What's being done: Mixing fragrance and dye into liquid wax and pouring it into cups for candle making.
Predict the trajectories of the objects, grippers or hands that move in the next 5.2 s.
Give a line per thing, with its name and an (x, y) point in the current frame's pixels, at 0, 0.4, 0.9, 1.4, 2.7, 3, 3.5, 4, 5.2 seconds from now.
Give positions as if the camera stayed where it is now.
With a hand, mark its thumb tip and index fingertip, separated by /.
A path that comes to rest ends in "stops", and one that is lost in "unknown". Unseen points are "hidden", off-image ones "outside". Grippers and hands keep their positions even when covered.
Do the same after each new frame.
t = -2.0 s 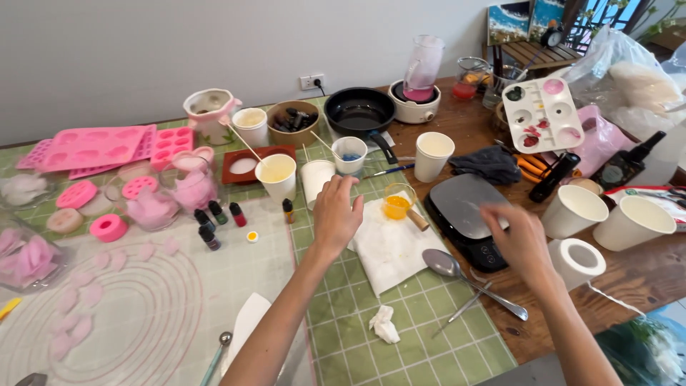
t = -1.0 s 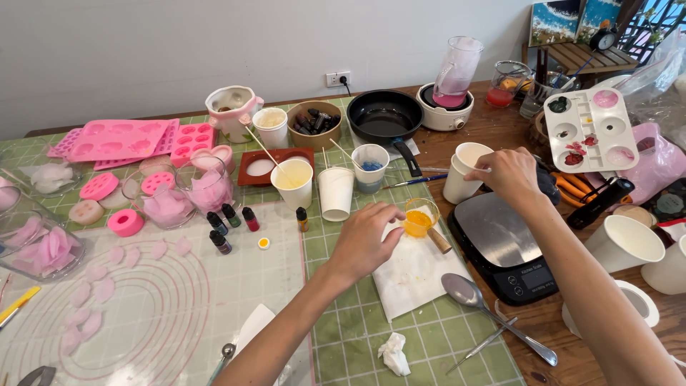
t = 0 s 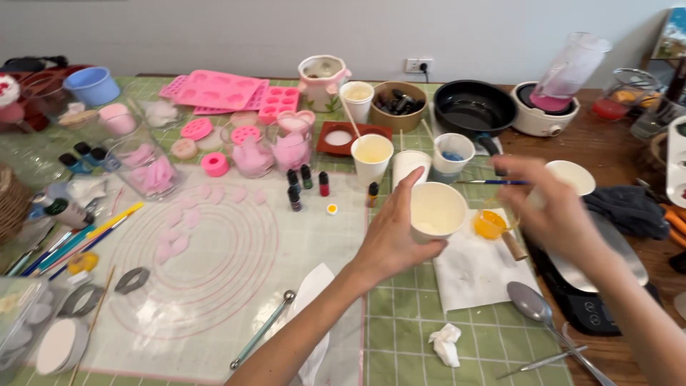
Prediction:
white paper cup: (435, 214) (408, 234) (405, 248) (405, 254) (419, 286) (419, 286) (419, 286) (419, 286) (428, 258)
black frying pan: (474, 108) (474, 108) (473, 104) (488, 98) (505, 76) (502, 60) (517, 50) (536, 36) (511, 200)
white tissue sheet: hidden hidden hidden (486, 147) (486, 147) (484, 161) (473, 164) (461, 111) (461, 111)
left hand: (446, 248)/(419, 168) (408, 263)/(403, 201) (405, 276)/(403, 213) (406, 282)/(402, 218) (430, 153)/(435, 158) (460, 176)/(471, 175) (444, 185)/(445, 178) (448, 121)/(468, 106) (438, 288)/(397, 218)
right hand: (502, 195)/(496, 166) (520, 139)/(516, 143) (494, 146)/(488, 156) (510, 142)/(508, 154) (537, 154)/(531, 166) (534, 150)/(529, 161) (553, 148)/(546, 161) (588, 154)/(576, 172) (601, 308)/(583, 327)

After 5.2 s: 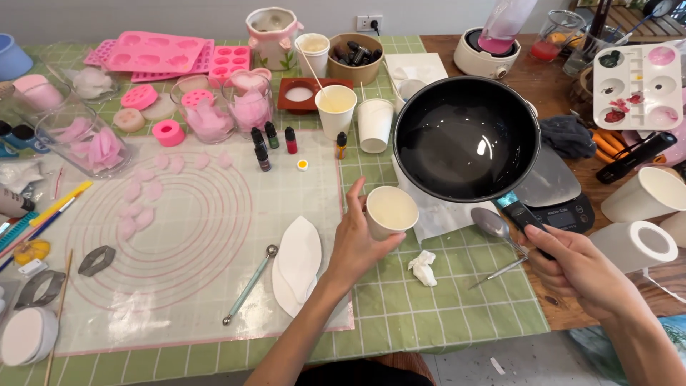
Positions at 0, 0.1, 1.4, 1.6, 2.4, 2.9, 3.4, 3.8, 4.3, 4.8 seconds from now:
white paper cup: (390, 213) (391, 213) (389, 215) (389, 214) (389, 216) (385, 219) (387, 227) (380, 212) (375, 179) (372, 177)
black frying pan: (466, 138) (464, 138) (449, 142) (450, 142) (450, 143) (446, 148) (456, 136) (459, 136) (525, 105) (607, 67)
left hand: (403, 235)/(361, 177) (404, 236)/(361, 177) (402, 237)/(356, 179) (403, 236)/(356, 179) (404, 236)/(358, 182) (400, 240)/(352, 187) (386, 249)/(358, 197) (396, 233)/(348, 181) (391, 198)/(347, 147) (510, 136)/(481, 76)
right hand: (534, 230)/(521, 247) (530, 231)/(516, 247) (516, 233)/(503, 248) (516, 233)/(503, 248) (518, 235)/(503, 249) (519, 233)/(505, 254) (530, 229)/(513, 247) (533, 229)/(514, 247) (596, 198)/(578, 215) (660, 153)/(639, 170)

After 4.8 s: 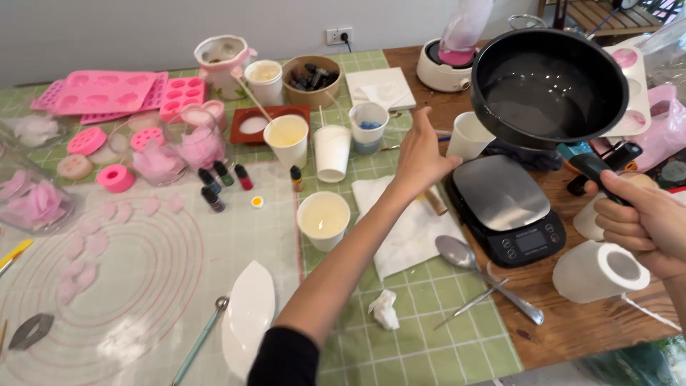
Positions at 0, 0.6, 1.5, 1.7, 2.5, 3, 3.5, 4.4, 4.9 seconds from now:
white paper cup: (469, 136) (464, 141) (353, 290) (347, 310) (350, 312) (350, 312) (350, 311) (349, 315) (344, 317)
black frying pan: (549, 88) (558, 69) (487, 192) (450, 233) (387, 279) (377, 276) (374, 274) (375, 266) (373, 274)
left hand: (462, 162)/(426, 103) (474, 156)/(448, 111) (374, 309)/(314, 244) (370, 326)/(311, 262) (372, 327)/(315, 267) (374, 327)/(315, 267) (374, 327)/(315, 267) (373, 331)/(314, 269) (369, 332)/(309, 271)
right hand: (610, 174)/(592, 193) (602, 166)/(587, 182) (588, 283)/(563, 301) (563, 321)/(543, 337) (508, 333)/(497, 344) (506, 335)/(497, 341) (508, 336)/(502, 339) (511, 341)/(502, 338) (515, 336)/(503, 342)

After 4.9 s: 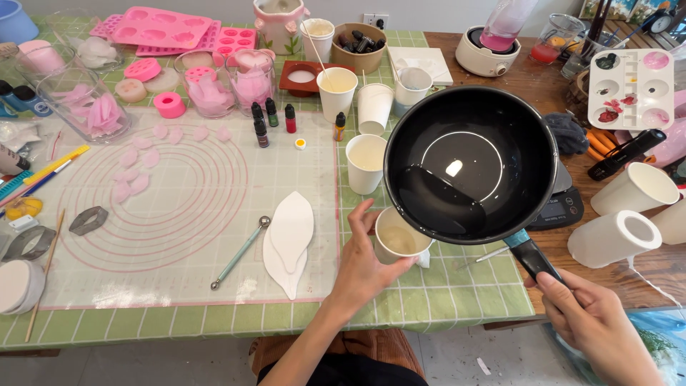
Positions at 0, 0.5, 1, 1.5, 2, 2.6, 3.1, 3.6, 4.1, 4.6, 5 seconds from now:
white paper cup: (367, 162) (367, 162) (367, 162) (367, 162) (367, 162) (367, 162) (369, 163) (372, 164) (362, 200) stops
white paper cup: (402, 236) (403, 235) (414, 240) (397, 213) (401, 228) (400, 220) (414, 121) (387, 88) (381, 129) (380, 141) (369, 138)
black frying pan: (471, 164) (483, 160) (487, 154) (513, 69) (465, 19) (434, 44) (425, 40) stops
left hand: (416, 257)/(369, 200) (414, 258)/(367, 197) (423, 267)/(379, 202) (404, 239)/(367, 171) (396, 262)/(388, 193) (395, 256)/(389, 192) (421, 159)/(385, 80) (395, 107)/(363, 43) (386, 145)/(365, 86) (383, 162)/(363, 100) (235, 160)/(199, 119)
right hand: (542, 275)/(528, 283) (545, 268)/(527, 280) (543, 264)/(526, 274) (568, 159)/(551, 172) (487, 67)/(481, 78) (456, 85)/(451, 95) (472, 84)/(482, 82) (355, 199)/(399, 130) (353, 229)/(366, 177) (383, 233)/(394, 167) (464, 198)/(455, 191)

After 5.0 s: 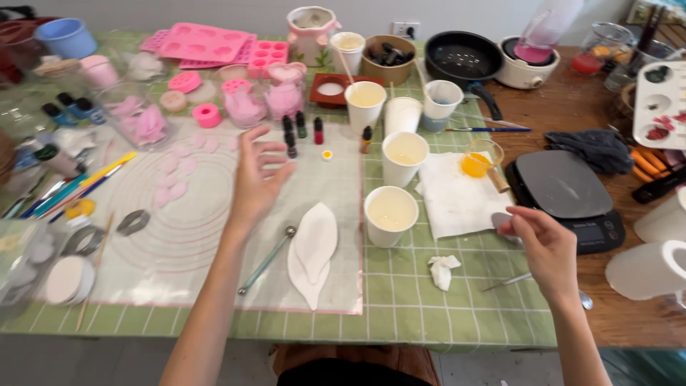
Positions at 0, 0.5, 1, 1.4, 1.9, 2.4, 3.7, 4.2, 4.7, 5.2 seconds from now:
small orange dye bottle with black cap: (366, 140) (366, 140) (374, 133) (419, 126) (413, 155) (407, 156) (397, 165) stops
left hand: (294, 167)/(266, 130) (362, 170)/(358, 159) (386, 138)/(373, 136) (426, 149)/(424, 121) (413, 170)/(412, 152) (407, 164)/(414, 160) (415, 182)/(408, 184) stops
right hand: (515, 219)/(506, 211) (501, 209)/(493, 202) (461, 181)/(451, 175) (431, 144)/(434, 127) (430, 174)/(431, 161) (440, 162)/(436, 139) (497, 176)/(472, 180) (471, 183)/(459, 178) (466, 190)/(457, 181) (460, 196)/(455, 183)

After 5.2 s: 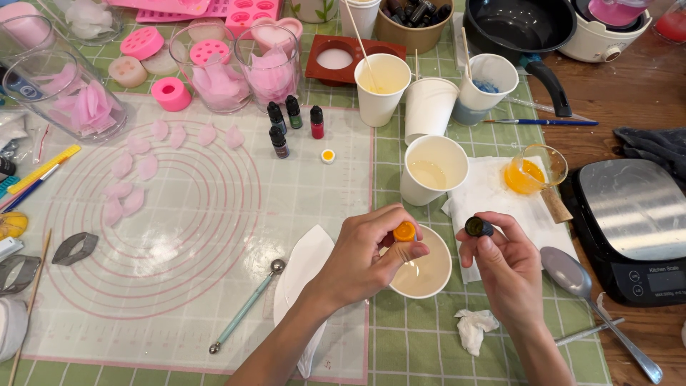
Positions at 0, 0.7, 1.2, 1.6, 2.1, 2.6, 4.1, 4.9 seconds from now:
white paper cup: (419, 264) (419, 264) (419, 264) (419, 264) (419, 264) (419, 264) (422, 284) (435, 283)
small orange dye bottle with black cap: (405, 234) (400, 221) (401, 227) (396, 223) (392, 228) (366, 163) stops
thin wooden stirring stick: (359, 39) (359, 39) (359, 39) (359, 39) (359, 39) (359, 39) (371, 29) (394, 271)
left hand: (427, 249)/(410, 240) (391, 212)/(404, 207) (403, 232)/(408, 211) (392, 219)/(400, 198) (394, 227)/(386, 202) (366, 165)/(365, 145) outside/(367, 12) (407, 280)/(400, 280)
right hand: (485, 241)/(477, 220) (438, 248)/(442, 218) (477, 210)/(460, 226) (425, 276)/(441, 179) (433, 244)/(441, 219) (402, 330)/(439, 221) (413, 324)/(431, 245) (431, 317)/(445, 251)

